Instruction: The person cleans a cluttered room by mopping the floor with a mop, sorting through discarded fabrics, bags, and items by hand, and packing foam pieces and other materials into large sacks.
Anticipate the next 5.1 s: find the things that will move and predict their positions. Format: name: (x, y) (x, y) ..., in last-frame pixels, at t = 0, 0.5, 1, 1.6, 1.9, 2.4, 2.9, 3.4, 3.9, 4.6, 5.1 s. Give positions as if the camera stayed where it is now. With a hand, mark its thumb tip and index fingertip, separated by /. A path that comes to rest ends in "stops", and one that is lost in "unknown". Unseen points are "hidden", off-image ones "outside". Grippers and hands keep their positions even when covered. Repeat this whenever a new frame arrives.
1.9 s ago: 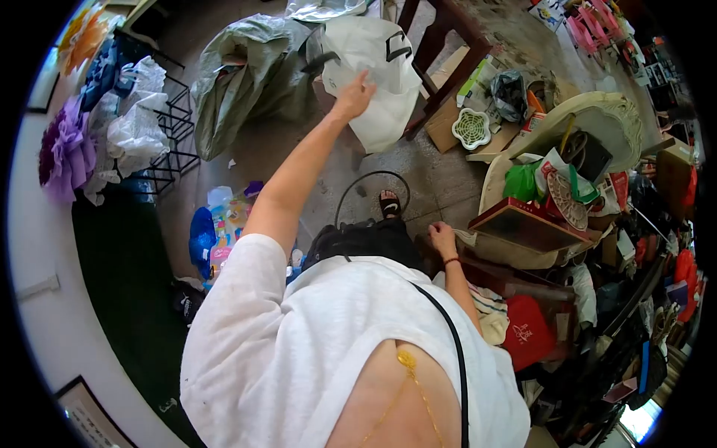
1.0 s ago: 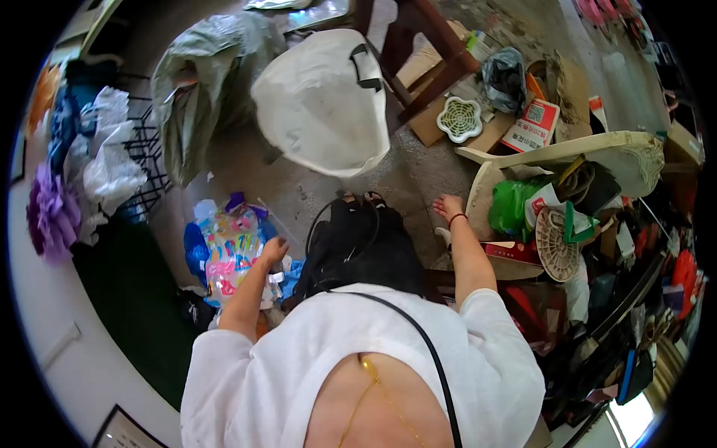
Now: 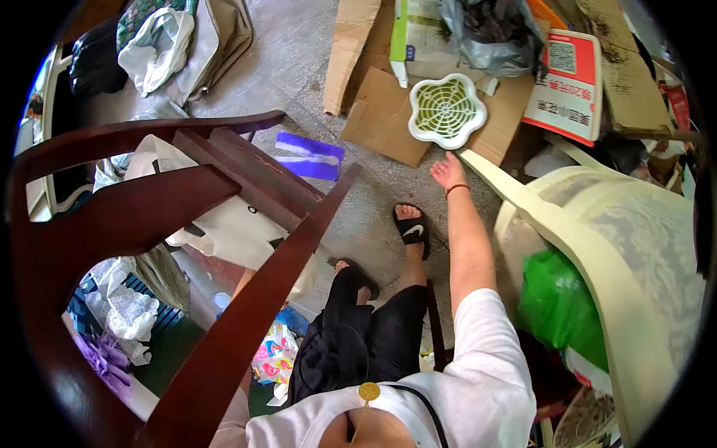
white tote bag with black handles: (224, 222) (209, 230) (225, 224) (256, 175) (256, 175) (256, 175) hidden hidden hidden hidden hidden
white flower-shaped plastic basket: (447, 110) (449, 110) (406, 262) (290, 361) (193, 333) (122, 248) (120, 229) (131, 229) stops
left hand: (278, 237)/(270, 227) (275, 251)/(271, 242) (247, 271)/(247, 259) (238, 390)/(238, 381) (276, 413)/(279, 409) (280, 427)/(282, 427) (250, 435)/(254, 432) (276, 428)/(282, 426) (272, 416)/(277, 418) (272, 392)/(275, 401) (291, 400)/(294, 403)
right hand: (447, 151)/(442, 161) (447, 136)/(445, 134) (434, 287)/(428, 280) (306, 401)/(308, 403) (191, 372)/(195, 372) (108, 274)/(112, 274) (112, 253)/(116, 251) (170, 328)/(172, 326) (190, 362)/(191, 363) (212, 344)/(214, 339) (214, 350)/(217, 346)

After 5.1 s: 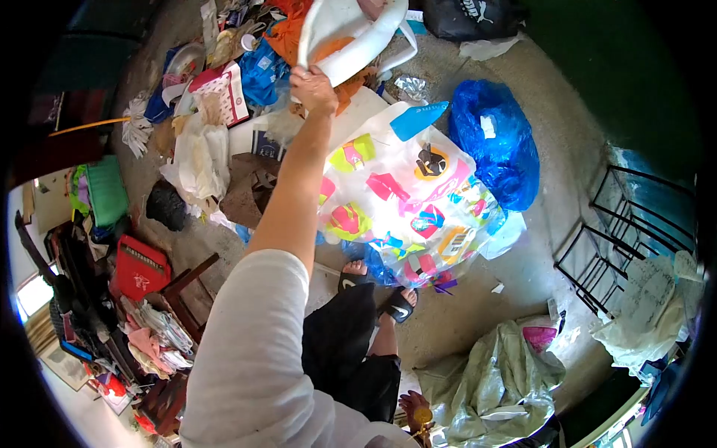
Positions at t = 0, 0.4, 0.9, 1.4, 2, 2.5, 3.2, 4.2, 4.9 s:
white foam panel with long strips: (353, 43) (244, 101) hidden hidden hidden hidden outside outside outside
left hand: (320, 82)/(309, 72) (199, 156)/(177, 141) unknown
right hand: (413, 395)/(409, 393) (435, 390)/(428, 391) unknown

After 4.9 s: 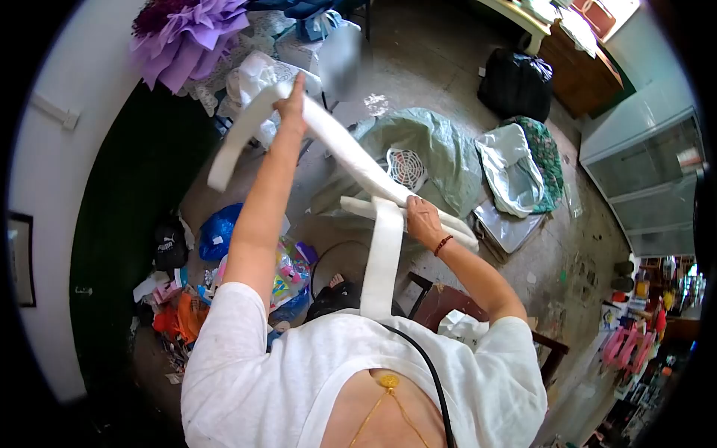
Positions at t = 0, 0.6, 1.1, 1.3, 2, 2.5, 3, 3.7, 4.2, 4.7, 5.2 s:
white foam panel with long strips: (375, 179) (325, 196) (286, 207) (294, 186) (403, 91) (429, 153) (392, 105) (408, 91) (411, 81) (384, 111) (394, 112)
large green woven sack: (420, 162) (420, 162) (420, 162) (420, 162) (420, 162) (382, 133) (360, 96) (409, 109) (419, 126) (404, 122) (401, 128)
left hand: (303, 77)/(293, 95) (309, 137)/(327, 118) (309, 183)/(325, 181) (327, 186)/(342, 181) (327, 162)/(324, 159) (348, 185)/(340, 172) (326, 91)/(325, 95) (372, 54)/(378, 63) (390, 80)/(394, 88) (351, 96)/(357, 100) (355, 109)/(358, 113)
right hand: (411, 213)/(413, 204) (370, 189)/(362, 183) (343, 199)/(338, 196) (359, 198)/(354, 197) (475, 162)/(476, 153) (492, 199)/(493, 188) (466, 168)/(467, 159) (414, 186)/(413, 183) (375, 163)/(375, 161) (361, 183)/(357, 178) (388, 149)/(404, 154)

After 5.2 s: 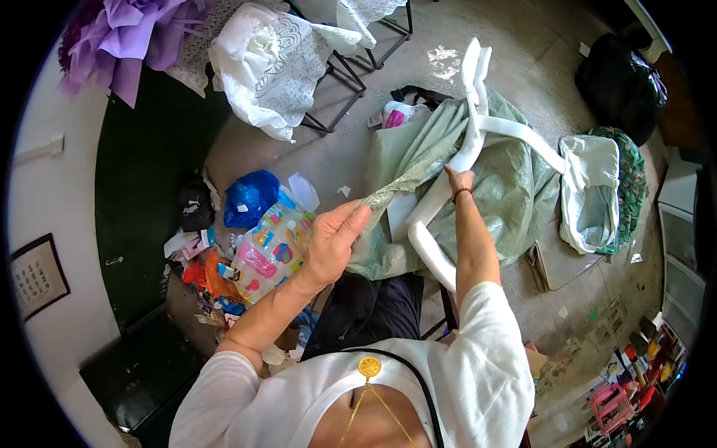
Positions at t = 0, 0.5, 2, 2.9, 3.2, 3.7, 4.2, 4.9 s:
white foam panel with long strips: (459, 168) (506, 296) (426, 325) (467, 262) (496, 269) (496, 269) (496, 269) hidden
large green woven sack: (465, 185) (403, 240) (453, 294) (409, 306) (414, 238) (424, 215) (491, 204) (440, 208)
left hand: (362, 211)/(373, 205) (332, 75)/(350, 78) (416, 336)/(438, 312) (196, 301)/(235, 276) (237, 260)/(280, 242) (240, 176)/(266, 166) (297, 72)/(309, 69) (309, 396)/(314, 397)
right hand: (445, 167)/(468, 174) (517, 330)/(524, 309) (440, 199)/(450, 192) (489, 235)/(488, 230) (521, 246)/(526, 245) (551, 234)/(548, 237) (645, 276)/(643, 275) (565, 226)/(576, 228)

